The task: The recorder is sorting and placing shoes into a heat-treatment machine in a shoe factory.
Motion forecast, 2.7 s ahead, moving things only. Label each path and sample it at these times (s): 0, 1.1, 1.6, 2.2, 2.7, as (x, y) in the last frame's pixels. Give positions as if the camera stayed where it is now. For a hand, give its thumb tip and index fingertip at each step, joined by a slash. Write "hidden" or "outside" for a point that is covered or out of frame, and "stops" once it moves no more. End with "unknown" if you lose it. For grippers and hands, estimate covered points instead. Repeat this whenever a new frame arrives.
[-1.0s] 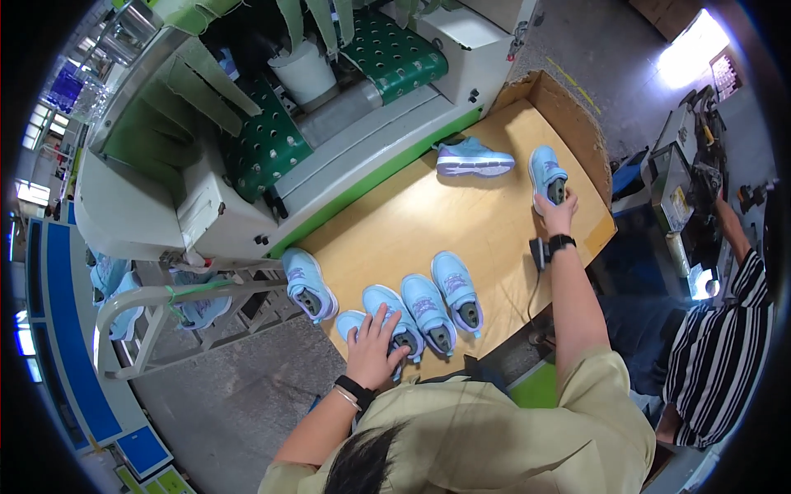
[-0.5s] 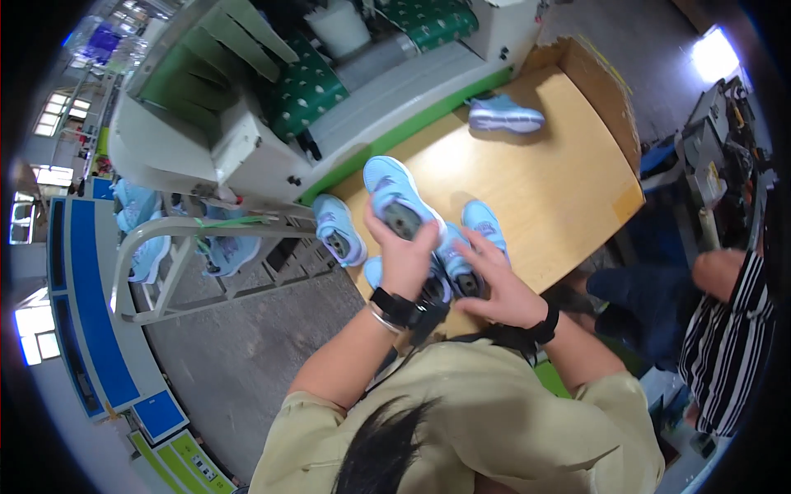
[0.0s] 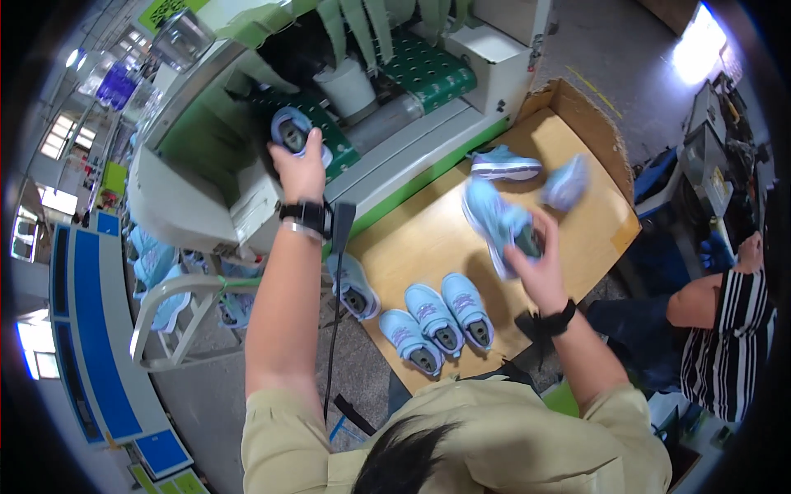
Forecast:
light blue sneaker: (499, 225) (387, 60) stops
light blue sneaker: (504, 165) (515, 202) (497, 292) (497, 292) (502, 287)
light blue sneaker: (565, 184) (565, 184) (565, 184) (501, 230) (325, 151)
left hand: (317, 133)/(282, 137) (413, 365)/(406, 347) (439, 357)/(418, 322) (414, 321)/(392, 291) (344, 164)/(291, 147)
right hand: (509, 250)/(530, 212) (509, 238)/(511, 197) (518, 327)/(518, 291) (517, 253)/(522, 222) (500, 319)/(519, 281)

